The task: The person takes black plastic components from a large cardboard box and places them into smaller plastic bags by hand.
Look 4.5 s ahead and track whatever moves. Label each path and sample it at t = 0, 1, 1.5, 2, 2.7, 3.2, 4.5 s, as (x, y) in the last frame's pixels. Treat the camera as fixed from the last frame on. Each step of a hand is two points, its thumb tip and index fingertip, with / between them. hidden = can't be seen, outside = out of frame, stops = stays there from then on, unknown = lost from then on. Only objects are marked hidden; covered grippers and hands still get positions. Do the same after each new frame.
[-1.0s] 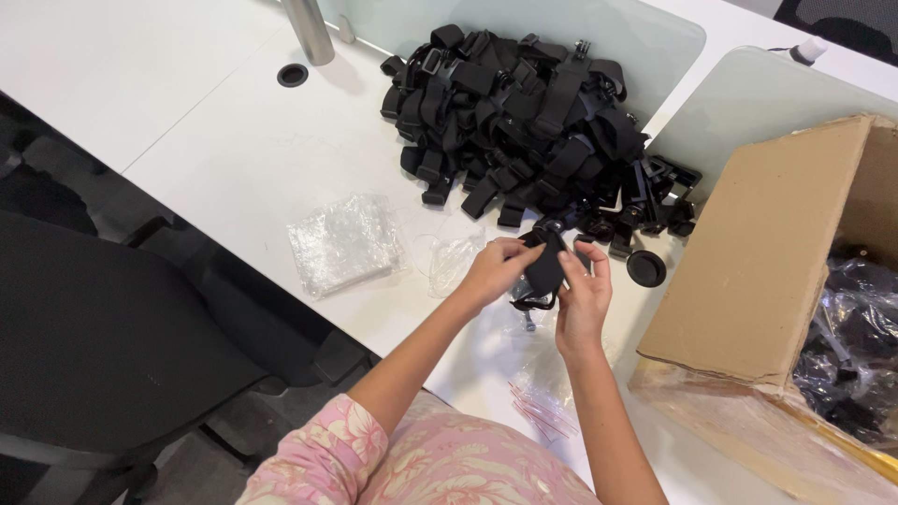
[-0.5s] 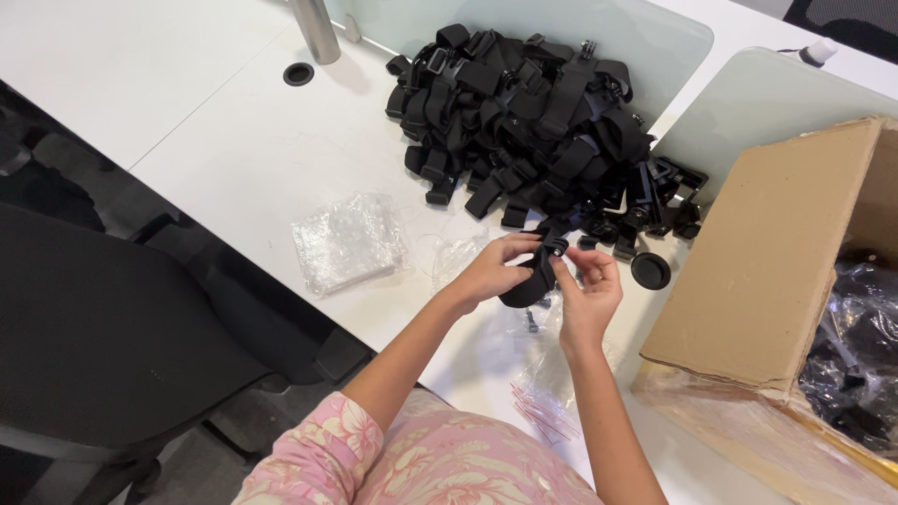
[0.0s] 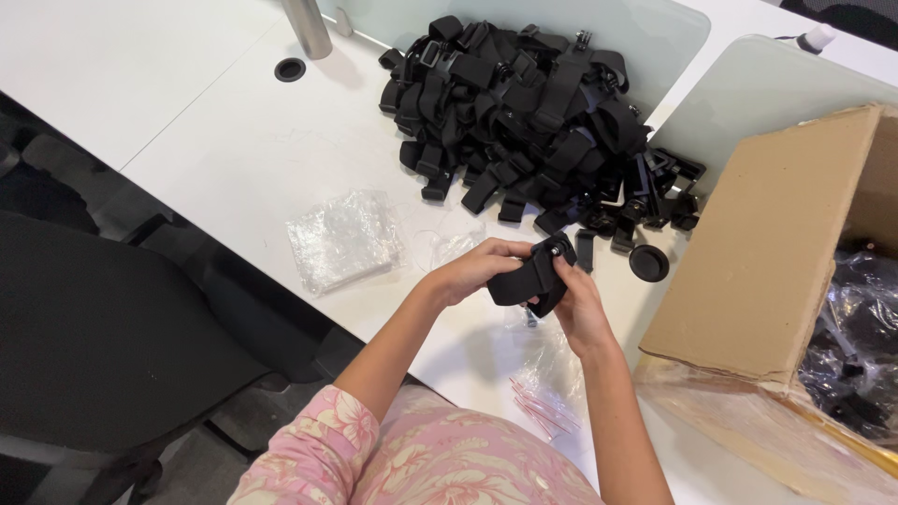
black head strap with camera mount: (537, 275) (442, 186) (449, 166) (458, 162) stops
small clear plastic bag: (456, 251) (456, 251) (456, 251) (456, 251) (470, 225) (498, 220) (529, 223)
left hand: (522, 269)/(549, 258) (418, 177)/(416, 173) (436, 155)/(417, 146) (434, 162)/(411, 130) (435, 188)/(444, 197) (444, 165)/(459, 178) (468, 182)/(462, 213)
right hand: (561, 258)/(542, 260) (458, 176)/(472, 171) (467, 153)/(473, 149) (481, 160)/(485, 158) (485, 217)/(480, 220) (543, 216)/(531, 207) (586, 196)/(567, 195)

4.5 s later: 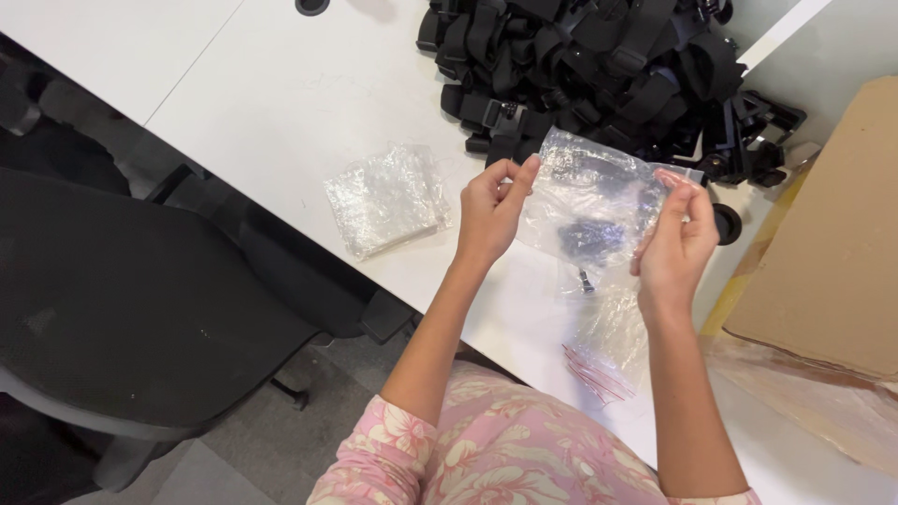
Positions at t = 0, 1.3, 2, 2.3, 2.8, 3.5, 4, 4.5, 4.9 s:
small clear plastic bag: (596, 203) (547, 184) (391, 196) (387, 186) (392, 194) (392, 186) (389, 205) stops
left hand: (534, 165)/(525, 199) (473, 175)/(469, 166) (344, 170)/(361, 187) (333, 152)/(330, 158) (390, 175)/(379, 148) (388, 174)/(363, 150) (382, 171)/(355, 144) (466, 176)/(498, 124) (724, 198)/(851, 170)
right hand: (687, 184)/(656, 179) (585, 164)/(588, 147) (402, 171)/(402, 151) (385, 155)/(388, 134) (389, 172)/(386, 146) (397, 173)/(395, 146) (397, 183)/(382, 150) (509, 166)/(496, 138) (772, 179)/(761, 144)

